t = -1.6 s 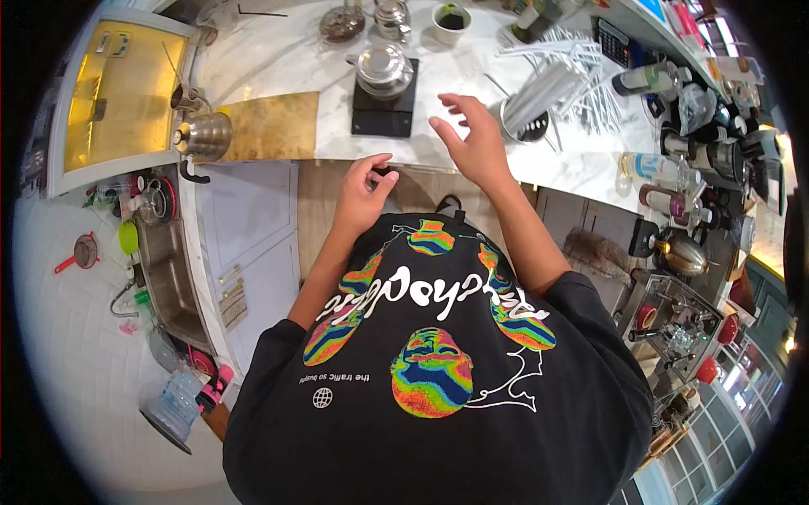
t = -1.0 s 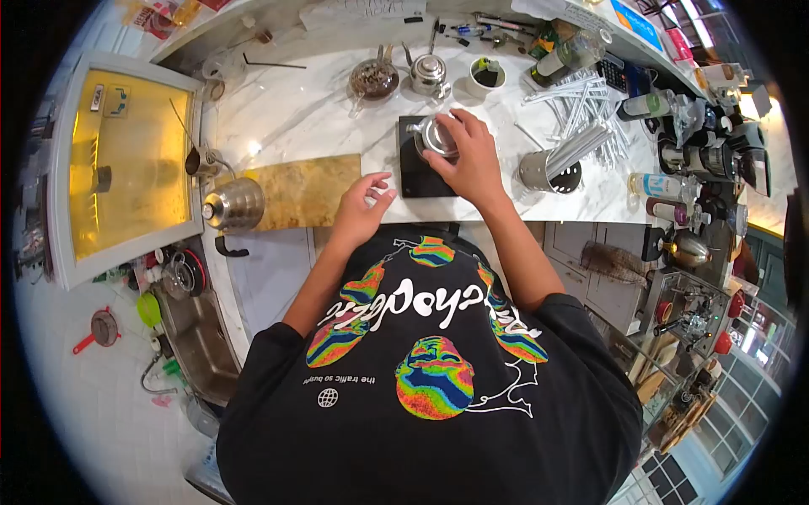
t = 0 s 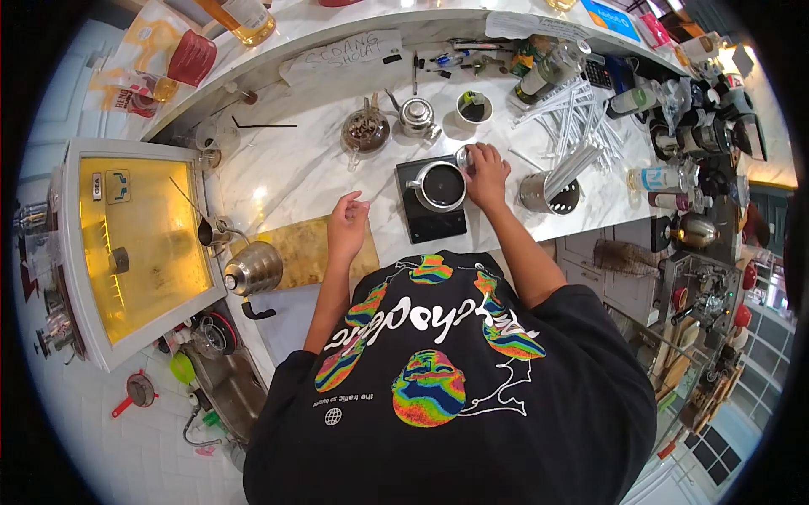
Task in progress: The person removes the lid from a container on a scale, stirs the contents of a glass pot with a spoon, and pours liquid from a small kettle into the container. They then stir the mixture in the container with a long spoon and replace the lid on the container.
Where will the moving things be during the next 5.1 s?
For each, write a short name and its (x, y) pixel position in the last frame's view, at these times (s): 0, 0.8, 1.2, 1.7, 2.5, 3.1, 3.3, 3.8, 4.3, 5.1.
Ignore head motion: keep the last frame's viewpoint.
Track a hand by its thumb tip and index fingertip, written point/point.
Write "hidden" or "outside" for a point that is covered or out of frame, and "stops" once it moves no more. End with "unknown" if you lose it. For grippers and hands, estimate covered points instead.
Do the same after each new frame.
glass teapot: (365, 131) (359, 145) (335, 166) (309, 225) (285, 239) (291, 238) (300, 232) (360, 202) (400, 187) (379, 184)
long metal spoon: (367, 110) (367, 110) (367, 110) (358, 202) (381, 244) (383, 246) (383, 242) (421, 190) (450, 170) (469, 168)
left hand: (366, 201)/(359, 190) (356, 159)/(355, 171) (319, 189)/(321, 204) (302, 268)/(299, 282) (290, 295)/(283, 298) (295, 292)/(286, 296) (302, 284)/(290, 292) (355, 248)/(347, 265) (392, 225)/(388, 243) (372, 222)/(374, 238)
right hand: (460, 169)/(468, 145) (478, 174)/(492, 158) (458, 163)/(472, 140) (327, 261)/(303, 251) (337, 318)/(319, 325) (340, 312)/(326, 315) (351, 300)/(335, 306) (422, 230)/(410, 212) (485, 193)/(477, 179) (496, 191)/(492, 183)

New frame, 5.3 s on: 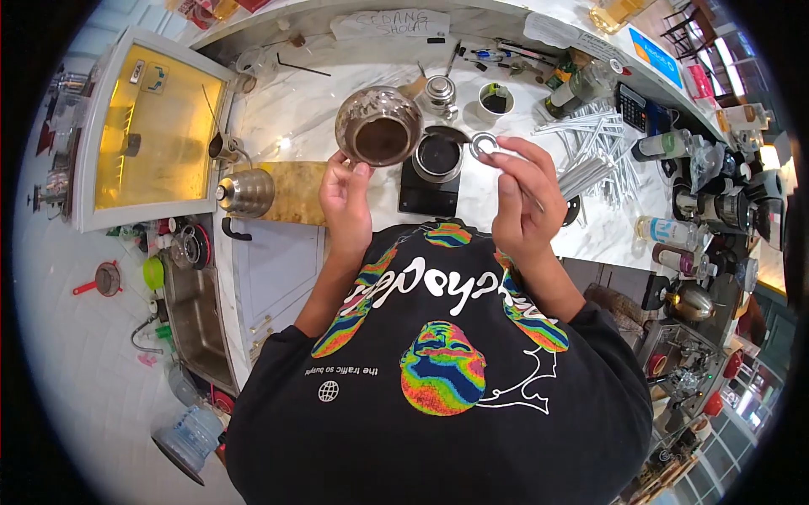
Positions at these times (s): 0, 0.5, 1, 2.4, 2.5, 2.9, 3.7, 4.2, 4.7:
glass teapot: (378, 125) (392, 141) (386, 142) (382, 124) (385, 123) (390, 137) (409, 132) (384, 123) (381, 123)
long metal spoon: (480, 153) (434, 189) (418, 187) (484, 139) (475, 143) (428, 167) (440, 156) (465, 143) (460, 149)
left hand: (361, 163)/(357, 179) (371, 188)/(358, 197) (369, 187)/(352, 199) (366, 156)/(362, 172) (369, 158)/(365, 174) (373, 180)/(359, 190) (394, 171)/(383, 180) (372, 158)/(365, 172) (368, 156)/(361, 172)
right hand: (499, 167)/(497, 154) (448, 209)/(447, 195) (433, 206)/(429, 195) (497, 149)/(495, 143) (494, 159)/(487, 152) (453, 180)/(444, 174) (461, 154)/(447, 148) (491, 144)/(477, 136) (475, 156)/(467, 146)

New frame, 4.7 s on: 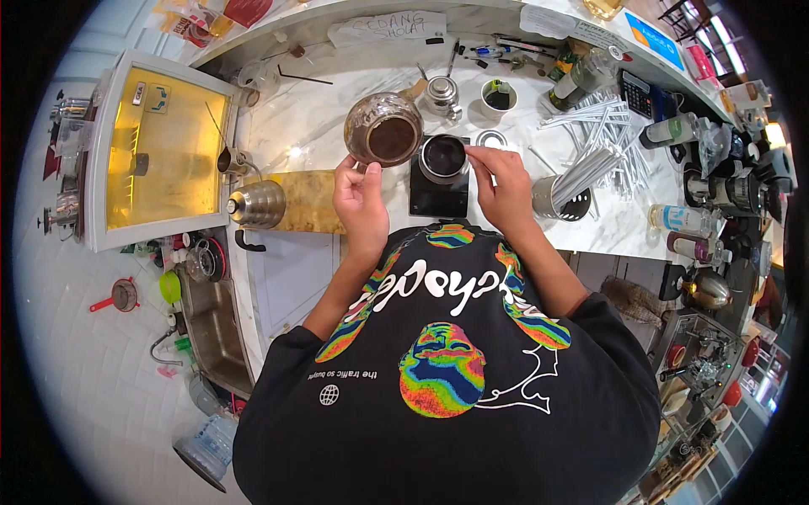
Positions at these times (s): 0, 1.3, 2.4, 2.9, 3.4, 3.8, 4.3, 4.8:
glass teapot: (383, 129) (393, 158) (389, 135) (371, 133) (378, 138) (390, 160) (379, 191) (372, 195)
long metal spoon: (464, 149) (432, 195) (455, 154) (495, 144) (500, 147) (470, 199) (423, 233) (410, 237)
left hand: (373, 163)/(367, 179) (383, 201)/(370, 211) (385, 178)/(372, 192) (368, 173)/(360, 189) (372, 179)/(362, 194) (379, 206)/(364, 216) (371, 238)/(355, 245) (362, 244)/(348, 249)
right hand: (479, 155)/(471, 145) (453, 209)/(445, 197) (475, 150)/(460, 143) (520, 144)/(505, 138) (524, 156)/(513, 141) (499, 200)/(486, 187) (441, 247)/(434, 240) (425, 253)/(416, 245)

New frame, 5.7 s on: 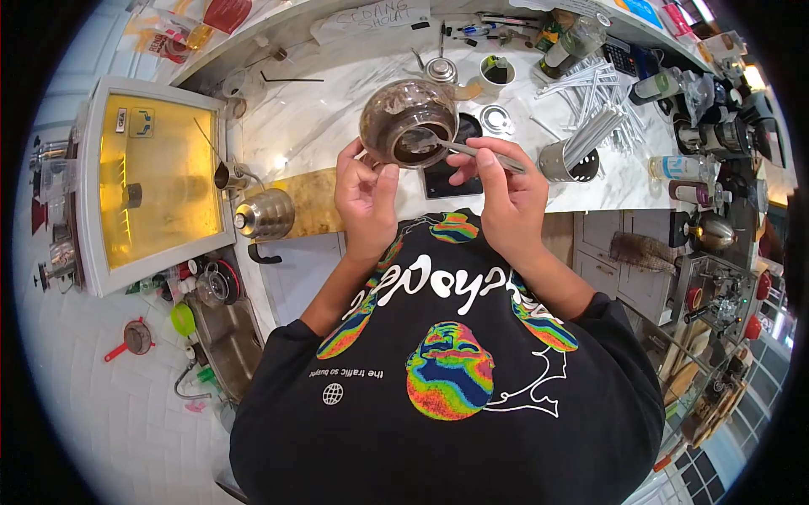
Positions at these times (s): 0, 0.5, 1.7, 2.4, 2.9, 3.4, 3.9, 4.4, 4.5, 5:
glass teapot: (408, 122) (401, 122) (384, 122) (389, 135) (383, 145) (389, 139) (387, 124) stops
long metal spoon: (463, 149) (452, 134) (486, 125) (434, 172) (407, 183) (402, 181) (433, 151) (486, 135) (498, 135) (492, 131)
left hand: (391, 165)/(378, 181) (383, 156)/(375, 171) (364, 151)/(360, 170) (370, 175)/(359, 188) (366, 188)/(356, 197) (371, 180)/(360, 193) (372, 160)/(364, 178) (371, 154)/(363, 172) stops
right hand: (481, 153)/(466, 141) (471, 135)/(457, 126) (503, 134)/(500, 122) (453, 189)/(447, 182) (425, 197)/(416, 186) (423, 197)/(414, 187) (454, 151)/(442, 144) (511, 140)/(498, 130) (520, 140)/(509, 132) (514, 150)/(507, 136)

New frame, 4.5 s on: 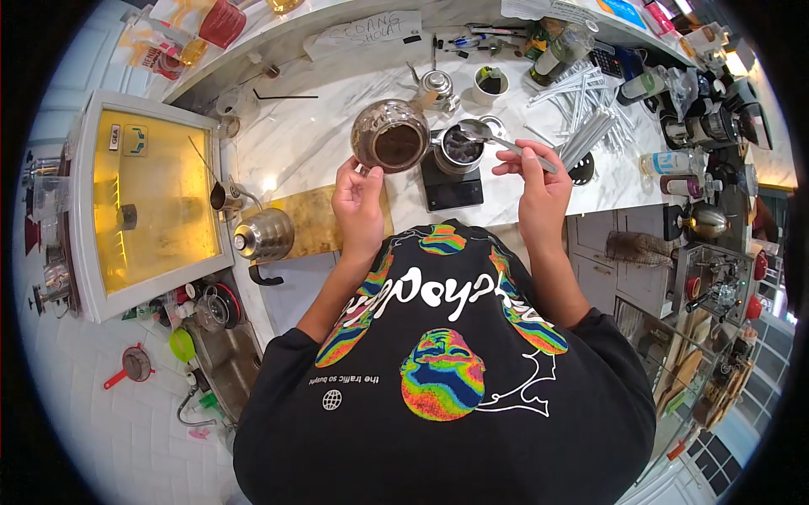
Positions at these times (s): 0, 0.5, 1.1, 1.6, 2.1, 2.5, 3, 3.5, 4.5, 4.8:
glass teapot: (391, 135) (392, 137) (391, 155) (391, 152) (396, 154) (412, 150) (405, 141) (384, 138) (399, 152) (403, 154)
long metal spoon: (504, 144) (501, 141) (426, 189) (425, 187) (425, 190) (439, 181) (455, 165) (498, 145) (433, 186) (437, 189)
left hand: (376, 168)/(369, 185) (380, 170)/(372, 186) (379, 197)/(368, 207) (378, 195)/(365, 206) (380, 196)/(364, 206) (396, 189)/(378, 200) (392, 176)/(378, 192) (372, 168)/(365, 185) (383, 194)/(369, 205) (385, 196)/(370, 208)
right hand: (526, 148)/(514, 140) (524, 158)/(516, 144) (451, 203)/(438, 195) (449, 205)/(435, 194) (448, 205)/(436, 195) (458, 179)/(441, 173) (479, 162)/(462, 157) (520, 150)/(510, 143) (452, 206)/(444, 192) (455, 208)/(447, 195)

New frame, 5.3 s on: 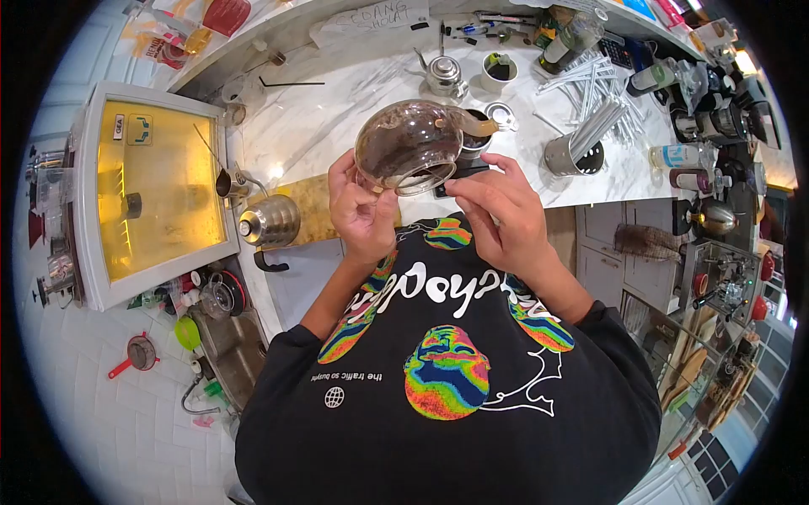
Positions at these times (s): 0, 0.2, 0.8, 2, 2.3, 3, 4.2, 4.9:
glass teapot: (408, 145) (409, 154) (442, 157) (417, 114) (423, 115) (454, 127) (422, 112) (422, 117)
long metal spoon: (442, 182) (443, 188) (478, 192) (505, 121) (543, 111) (508, 149) (537, 113) (526, 129)
left hand: (392, 189)/(376, 199) (393, 196)/(375, 207) (426, 200)/(408, 212) (406, 146)/(408, 166) (417, 152)/(415, 170) (450, 169)/(435, 182) (414, 146)/(411, 163) (417, 155)/(409, 170)
right hand: (460, 200)/(452, 184) (465, 204)/(455, 197) (492, 201)/(482, 188) (520, 128)/(513, 117) (563, 124)/(558, 112) (526, 164)/(521, 153) (558, 112)/(542, 105) (547, 137)/(538, 126)

